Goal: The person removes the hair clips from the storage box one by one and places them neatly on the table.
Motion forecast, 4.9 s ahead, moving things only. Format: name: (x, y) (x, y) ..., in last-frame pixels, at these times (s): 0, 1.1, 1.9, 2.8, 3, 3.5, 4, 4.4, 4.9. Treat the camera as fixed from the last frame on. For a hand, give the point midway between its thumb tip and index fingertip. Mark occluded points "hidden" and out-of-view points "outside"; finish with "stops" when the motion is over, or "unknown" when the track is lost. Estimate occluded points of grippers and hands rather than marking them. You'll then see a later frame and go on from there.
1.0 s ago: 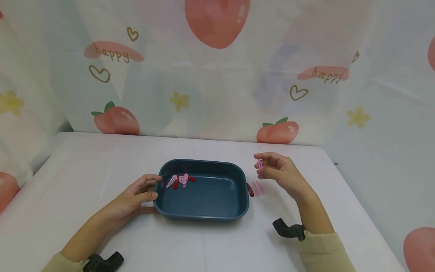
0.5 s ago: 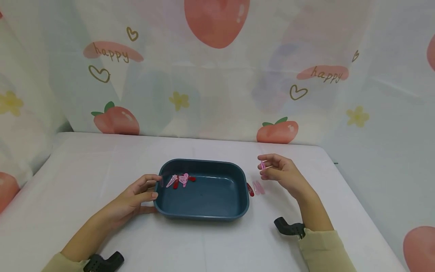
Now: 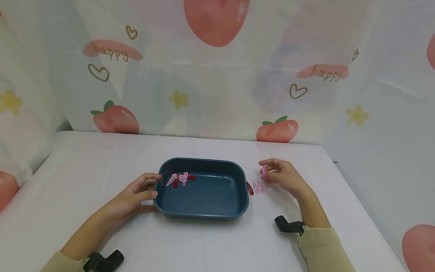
bright pink hair clip: (264, 172) (264, 182) hidden (264, 184) stops
red hair clip: (190, 178) (190, 178) (190, 178) hidden hidden hidden hidden (192, 188) (197, 189)
bright pink hair clip: (185, 179) (185, 179) (185, 179) (185, 179) (185, 179) (185, 179) (187, 183) (189, 191) (190, 191)
right hand: (269, 169) (269, 176) (240, 159) (196, 174) (196, 176) (201, 179) (202, 180) (202, 186) (204, 190)

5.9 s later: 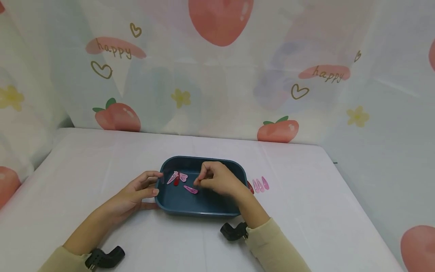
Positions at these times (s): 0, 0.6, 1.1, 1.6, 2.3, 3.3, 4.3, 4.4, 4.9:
red hair clip: (200, 182) (202, 167) (234, 171) (264, 162) (270, 172) (269, 181) stops
right hand: (206, 182) (210, 167) (240, 165) (270, 158) (275, 168) (274, 175) (255, 159) (249, 159) (221, 159)

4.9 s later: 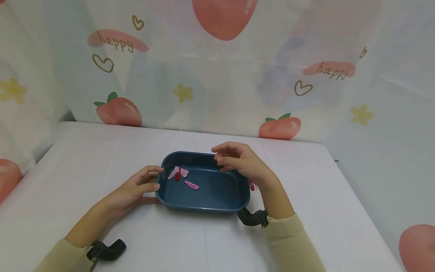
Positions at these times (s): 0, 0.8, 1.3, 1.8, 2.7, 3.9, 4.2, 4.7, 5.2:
bright pink hair clip: (192, 185) (192, 185) (192, 185) (192, 186) (195, 185) (233, 165) (245, 162) (263, 158) (271, 160)
right hand: (223, 156) (198, 175) (198, 180) (199, 184) (202, 182) (238, 158) (251, 156) (269, 153) (276, 154)

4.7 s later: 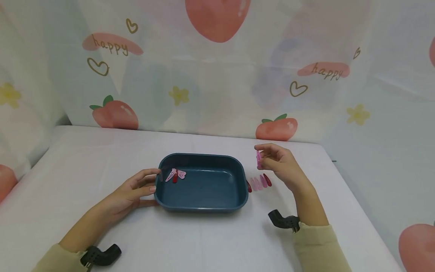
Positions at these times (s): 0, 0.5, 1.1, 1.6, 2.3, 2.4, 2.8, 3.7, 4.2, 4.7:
bright pink hair clip: (259, 159) (267, 161) (271, 165) (273, 169) (272, 178) stops
light pink hair clip: (171, 175) (171, 175) (171, 175) (171, 175) (171, 175) (171, 175) (171, 175) (171, 175) (170, 175) (193, 185)
right hand: (265, 154) (273, 155) (277, 158) (278, 164) (278, 173) (278, 173) (269, 161) (191, 166) (185, 181) (204, 189)

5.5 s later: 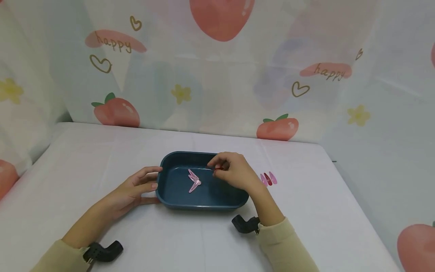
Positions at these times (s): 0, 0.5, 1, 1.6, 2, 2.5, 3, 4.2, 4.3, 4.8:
red hair clip: (219, 166) (227, 161) (236, 155) (251, 160) (262, 158) (271, 156) (275, 160) (279, 175) stops
right hand: (220, 169) (229, 155) (241, 152) (257, 153) (265, 153) (275, 154) (280, 154) (283, 171) (283, 172) (283, 165)

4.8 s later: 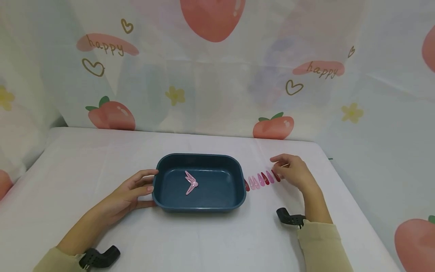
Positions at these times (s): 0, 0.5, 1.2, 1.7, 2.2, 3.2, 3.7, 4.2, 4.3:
light pink hair clip: (192, 188) (192, 188) (192, 188) (192, 188) (192, 188) (189, 188) (189, 184) (189, 172) (192, 169)
right hand: (279, 164) (255, 158) (210, 160) (196, 176) (195, 181) (196, 187) (196, 182) (195, 170) (197, 167)

